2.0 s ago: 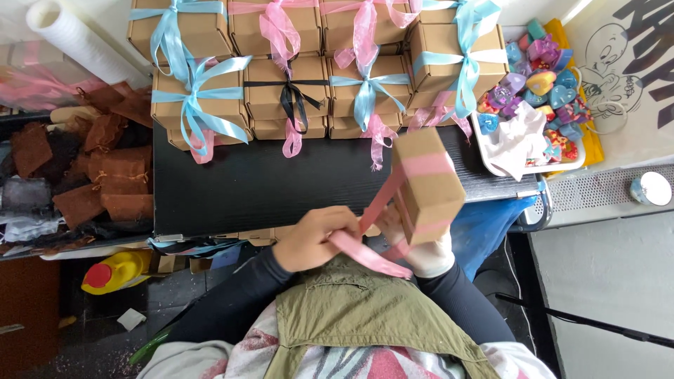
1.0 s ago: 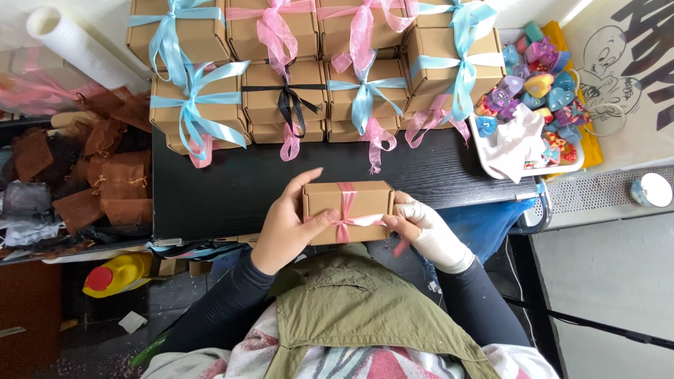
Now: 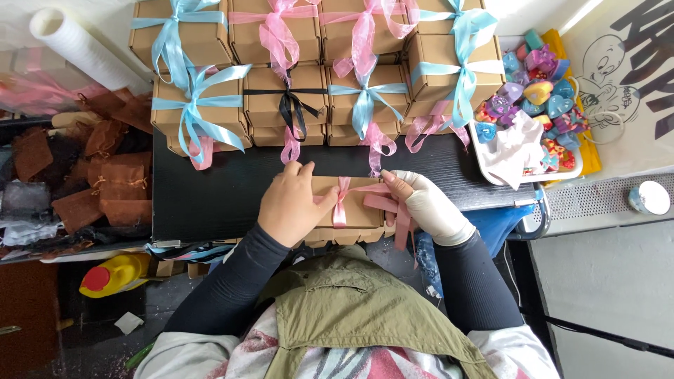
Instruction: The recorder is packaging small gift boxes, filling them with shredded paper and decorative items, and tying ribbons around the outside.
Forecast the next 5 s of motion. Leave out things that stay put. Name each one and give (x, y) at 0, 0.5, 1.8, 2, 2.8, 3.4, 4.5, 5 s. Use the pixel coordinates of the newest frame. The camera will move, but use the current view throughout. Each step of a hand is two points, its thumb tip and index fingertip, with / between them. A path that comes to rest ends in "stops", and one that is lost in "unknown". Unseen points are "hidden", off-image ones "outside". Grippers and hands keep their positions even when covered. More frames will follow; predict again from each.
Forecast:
small brown cardboard gift box: (348, 204) (344, 201) (351, 204) (351, 203) (357, 205) (361, 198) (344, 196) (348, 199)
pink satin ribbon: (350, 196) (373, 196) (351, 195) (351, 193) (355, 188) (358, 189) (345, 192) (347, 196)
left hand: (334, 192)/(308, 162) (381, 242)/(377, 210) (344, 203)/(336, 199) (342, 200)/(340, 184) (356, 192)/(355, 159) (354, 191)/(352, 158) (333, 206)/(308, 205) (317, 202)/(304, 211)
right hand: (388, 174)/(376, 191) (389, 172)/(373, 190) (392, 186)/(374, 210) (386, 183)/(374, 200) (371, 191)/(380, 176) (367, 217)/(374, 210) (369, 184)/(380, 155) (370, 189)/(369, 170)

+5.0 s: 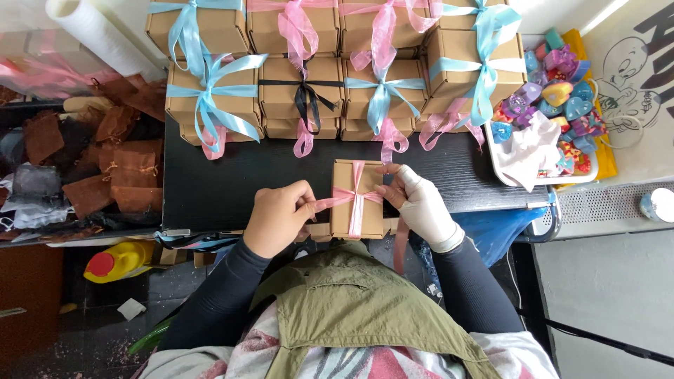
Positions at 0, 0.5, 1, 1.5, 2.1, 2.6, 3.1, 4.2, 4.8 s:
small brown cardboard gift box: (357, 199) (349, 197) (349, 198) (347, 197) (345, 198) (347, 198) (352, 198) (356, 204) (349, 211)
left hand: (326, 201)/(312, 209) (317, 188)/(304, 192) (340, 230)/(329, 222) (339, 200)/(323, 200) (312, 209)/(313, 218) (339, 198)/(361, 190) (349, 197)/(344, 193) (357, 206)/(365, 179) (350, 199)/(356, 196)
right hand: (380, 190)/(379, 171) (377, 211)/(356, 193) (377, 211)/(357, 196) (375, 208)/(354, 194) (372, 209)/(356, 197) (372, 210)/(360, 200) (375, 196)/(372, 190) (373, 189)/(363, 197) (369, 210)/(373, 206)

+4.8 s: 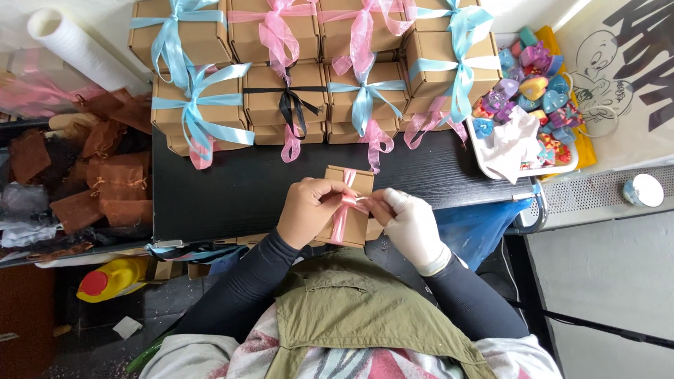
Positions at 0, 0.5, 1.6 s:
left hand: (345, 196)/(350, 192) (352, 200)/(352, 193) (306, 202)/(286, 175)

